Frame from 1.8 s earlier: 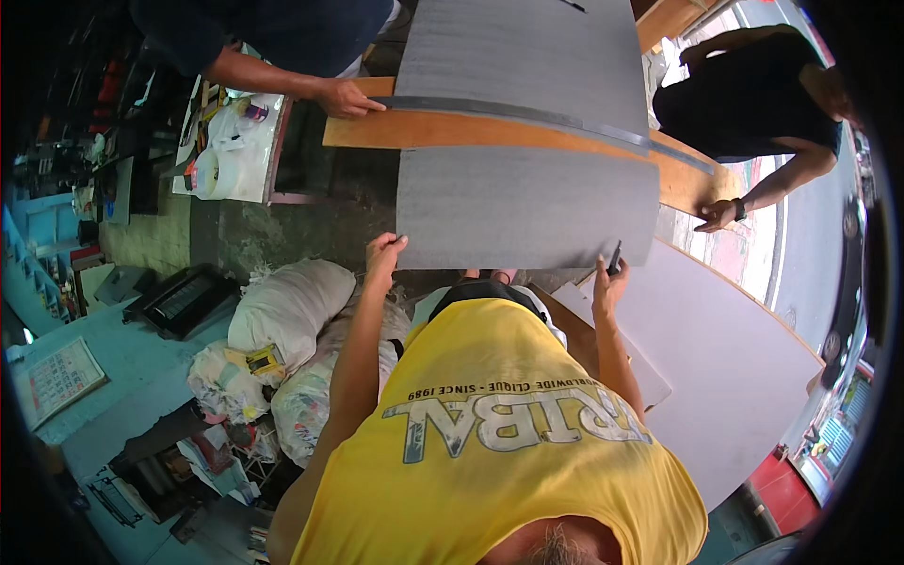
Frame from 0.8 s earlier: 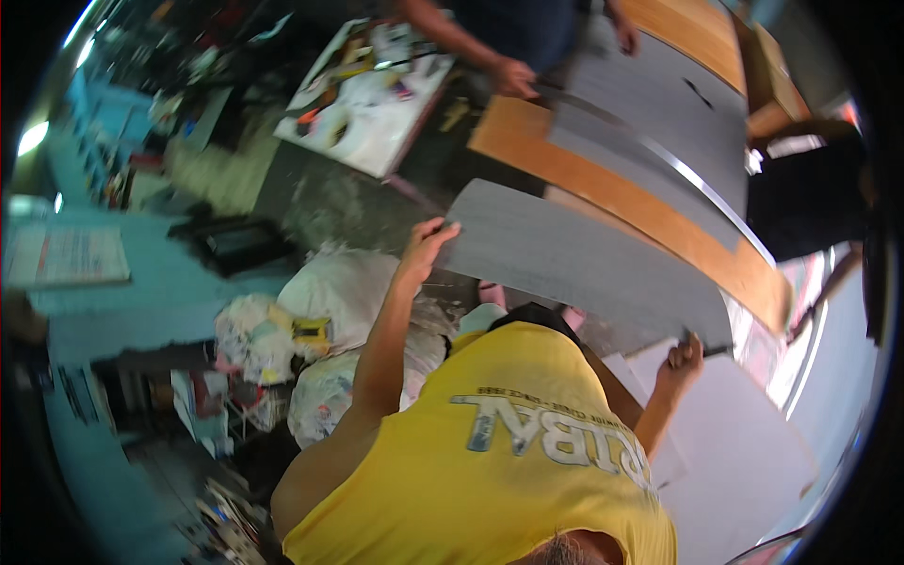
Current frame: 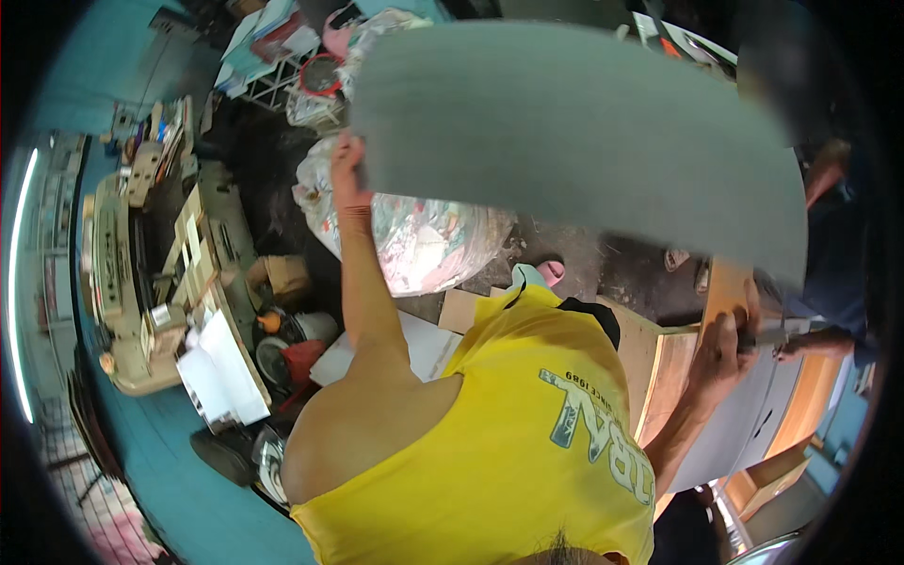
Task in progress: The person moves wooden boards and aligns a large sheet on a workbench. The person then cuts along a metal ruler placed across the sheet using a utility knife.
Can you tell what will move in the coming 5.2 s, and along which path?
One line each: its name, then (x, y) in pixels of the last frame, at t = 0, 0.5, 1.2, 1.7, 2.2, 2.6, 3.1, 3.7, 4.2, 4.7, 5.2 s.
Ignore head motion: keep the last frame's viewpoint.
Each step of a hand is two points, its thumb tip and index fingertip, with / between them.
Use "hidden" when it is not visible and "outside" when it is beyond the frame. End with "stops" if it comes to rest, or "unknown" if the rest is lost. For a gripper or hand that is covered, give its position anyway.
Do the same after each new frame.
gray laminate strip: (579, 134) (348, 155) (350, 164) hidden hidden hidden hidden hidden hidden hidden hidden
long narrow wooden plank: (723, 304) (723, 304) (723, 304) (723, 304) (723, 304) (668, 419) (662, 404) (576, 378) (547, 379) (564, 393) (606, 418)
utility knife: (763, 338) (624, 321) (615, 376) (607, 421) (592, 458) (587, 509) (585, 513) (553, 491) (538, 480) (541, 494) (550, 539)
left hand: (356, 140)/(357, 128) (379, 229)/(371, 228) (476, 182)/(471, 176) (651, 235)/(657, 227) (666, 251)/(667, 235) (717, 225)/(705, 203) (678, 206)/(655, 183) (544, 144)/(527, 124) (524, 134)/(505, 112) (549, 153)/(524, 143) (578, 133)/(552, 120)
right hand: (740, 317)/(742, 307) (613, 326)/(615, 313) (609, 372)/(609, 372) (607, 413)/(606, 413) (596, 450)/(590, 445) (596, 507)/(591, 503) (594, 501)/(593, 512) (551, 481)/(553, 481) (539, 473)/(537, 472) (544, 485)/(537, 484) (557, 527)/(556, 527)

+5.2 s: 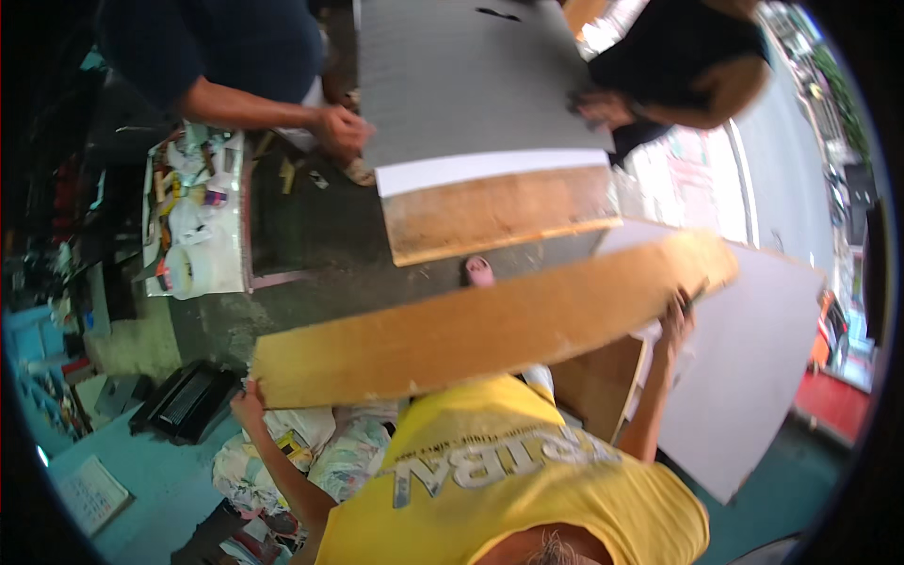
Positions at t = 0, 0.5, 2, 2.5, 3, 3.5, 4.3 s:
long narrow wooden plank: (506, 326) (494, 247) (489, 225) (503, 235) (509, 234) (501, 229) (498, 232)
utility knife: (692, 299) (662, 257) (623, 185) outside (465, 35) (531, 169) (533, 184)
left hand: (252, 378)/(252, 397) (255, 311)/(259, 323) (347, 202)/(332, 187) (388, 192)/(362, 173) (388, 223)/(364, 201) (381, 222)/(360, 197) (389, 222)/(364, 196)
right hand: (675, 297)/(678, 289) (648, 245)/(653, 238) (617, 201)/(617, 185) (450, 5)/outside (479, 46)/(463, 23) (533, 181)/(531, 155) (530, 193)/(534, 173)

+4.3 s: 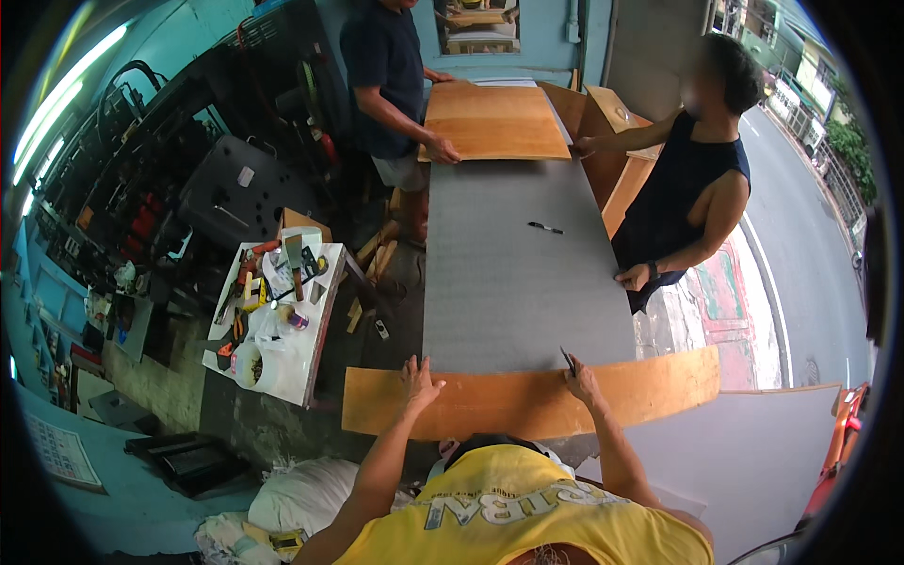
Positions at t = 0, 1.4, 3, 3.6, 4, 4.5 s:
utility knife: (569, 363) (578, 357) (562, 382) (561, 382) (565, 393) (565, 396)
left hand: (443, 383)/(425, 357) (422, 368)/(403, 348) (354, 407)/(331, 396) (228, 524)/(191, 482) (216, 496)/(171, 439) (215, 478)/(165, 401)
right hand: (566, 371)/(571, 353) (576, 366)/(577, 355) (558, 394)/(557, 383) (554, 397)/(555, 383) (558, 409)/(559, 394) (558, 411)/(559, 397)

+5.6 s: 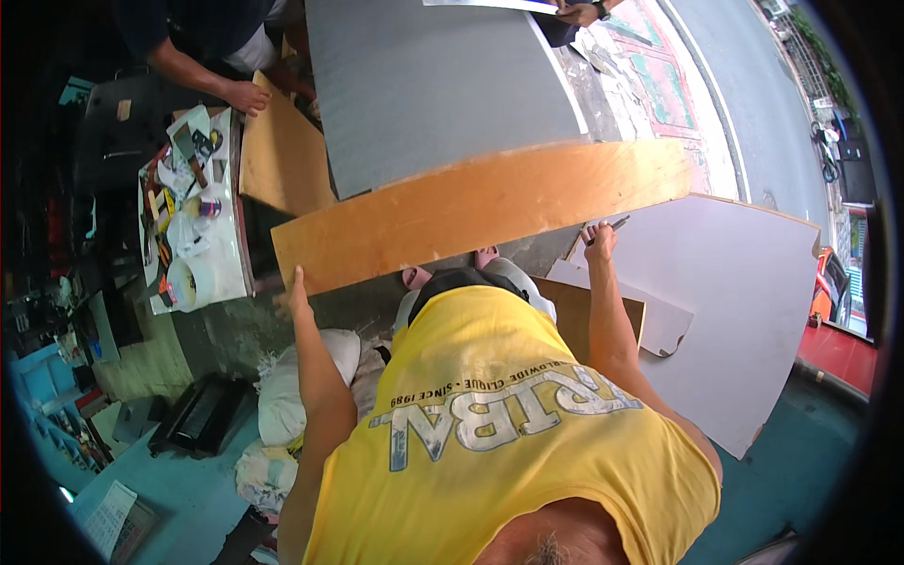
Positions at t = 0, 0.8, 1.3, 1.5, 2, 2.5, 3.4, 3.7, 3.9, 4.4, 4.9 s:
long narrow wooden plank: (492, 199) (507, 218) (493, 280) (479, 306) (492, 324) (480, 311) (443, 281) (411, 288) (382, 294) (309, 316) (306, 315)
utility knife: (613, 227) (625, 227) (613, 290) (605, 297) (586, 313) (569, 281) (536, 285) (538, 277) (535, 268) (526, 255) (524, 275)
left hand: (299, 267)/(272, 297) (295, 298)/(298, 301) (283, 339)/(283, 336) (283, 350)/(281, 349) (298, 380)/(299, 378) (305, 377)/(299, 372) (389, 335)/(375, 329) (362, 331)/(355, 325) (349, 327)/(336, 320) (246, 372)/(227, 367) (253, 359)/(235, 348)
right hand: (602, 219)/(601, 220) (617, 215)/(613, 214) (618, 273)/(614, 275) (609, 297)/(605, 302) (573, 308)/(576, 316) (557, 278)/(558, 280) (528, 289)/(526, 294) (529, 284)/(530, 289) (526, 270)/(525, 271) (521, 262)/(521, 262) (515, 280)/(515, 280)

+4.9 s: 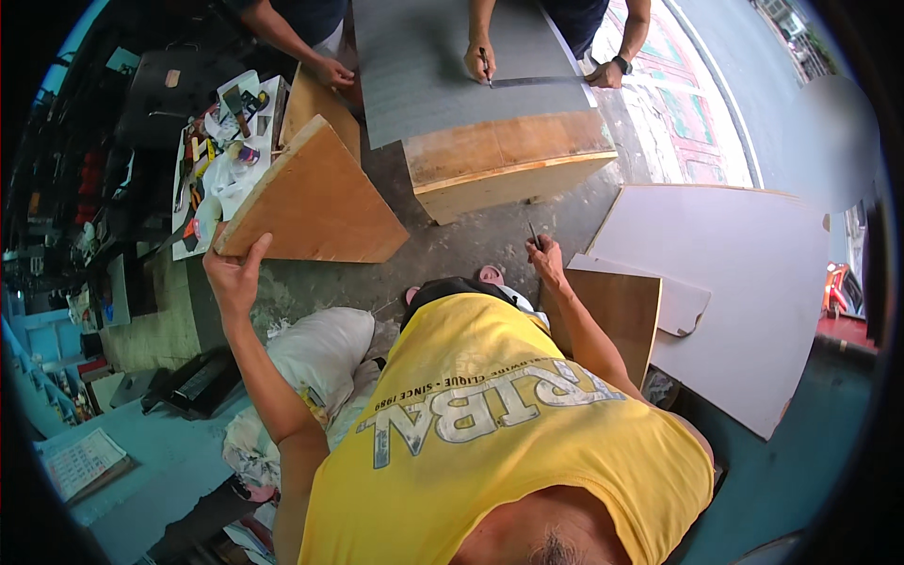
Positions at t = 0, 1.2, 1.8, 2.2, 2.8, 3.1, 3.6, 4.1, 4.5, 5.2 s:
long narrow wooden plank: (322, 202) (317, 207) (316, 205) (317, 207) (308, 210) (305, 212) (306, 218) stops
utility knife: (537, 239) (535, 259) (534, 255) stops
left hand: (263, 236)/(250, 222) (260, 216)/(243, 188) (266, 218)/(249, 190) (269, 219)/(249, 195) (269, 219)/(249, 196) (266, 223)/(247, 201) (261, 234)/(241, 208) (256, 237)/(235, 207) stops
right hand: (528, 243)/(529, 245) (529, 264)/(533, 266) (527, 260)/(532, 262) stops

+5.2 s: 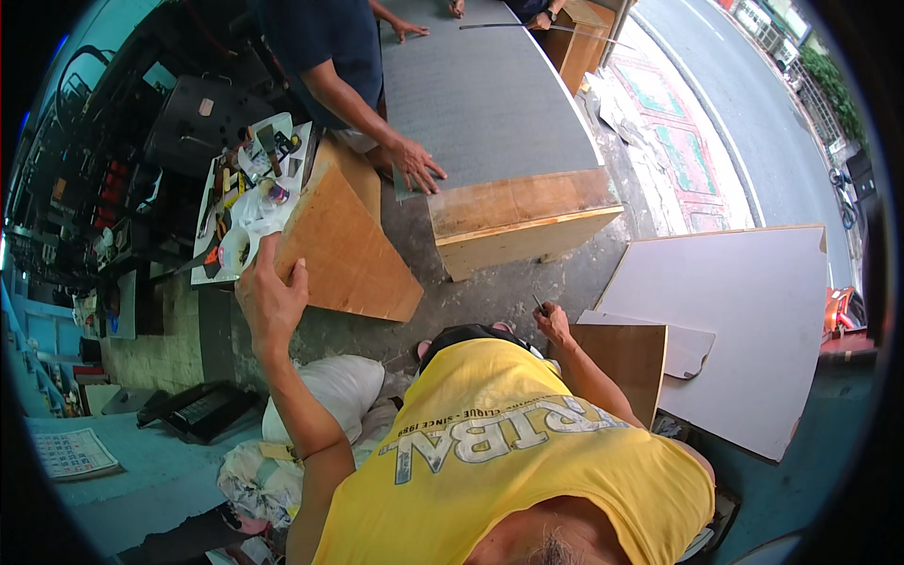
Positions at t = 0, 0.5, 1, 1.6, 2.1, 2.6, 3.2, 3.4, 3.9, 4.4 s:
long narrow wooden plank: (347, 254) (349, 250) (347, 251) (354, 255) (340, 272) (351, 256) (339, 218) (334, 220) (344, 244) (358, 252)
utility knife: (541, 307) (540, 310) (538, 308) (554, 195) (511, 216) (461, 273) (553, 247) (556, 266) (551, 214) (552, 244)
left hand: (295, 261)/(280, 239) (296, 260)/(280, 235) (289, 260)/(275, 235) (264, 265)/(247, 243) (224, 284)/(209, 279) (244, 281)/(225, 272) (269, 226)/(250, 211) (270, 227)/(248, 207) (267, 258)/(246, 245) (273, 267)/(250, 254)
right hand: (535, 311)/(540, 314) (533, 313)/(538, 314) (532, 312)/(539, 312) (554, 200)/(564, 185) (526, 228)/(519, 202) (478, 278)/(460, 264) (555, 252)/(558, 248) (554, 271)/(558, 268) (550, 218)/(552, 216) (552, 248)/(554, 245)

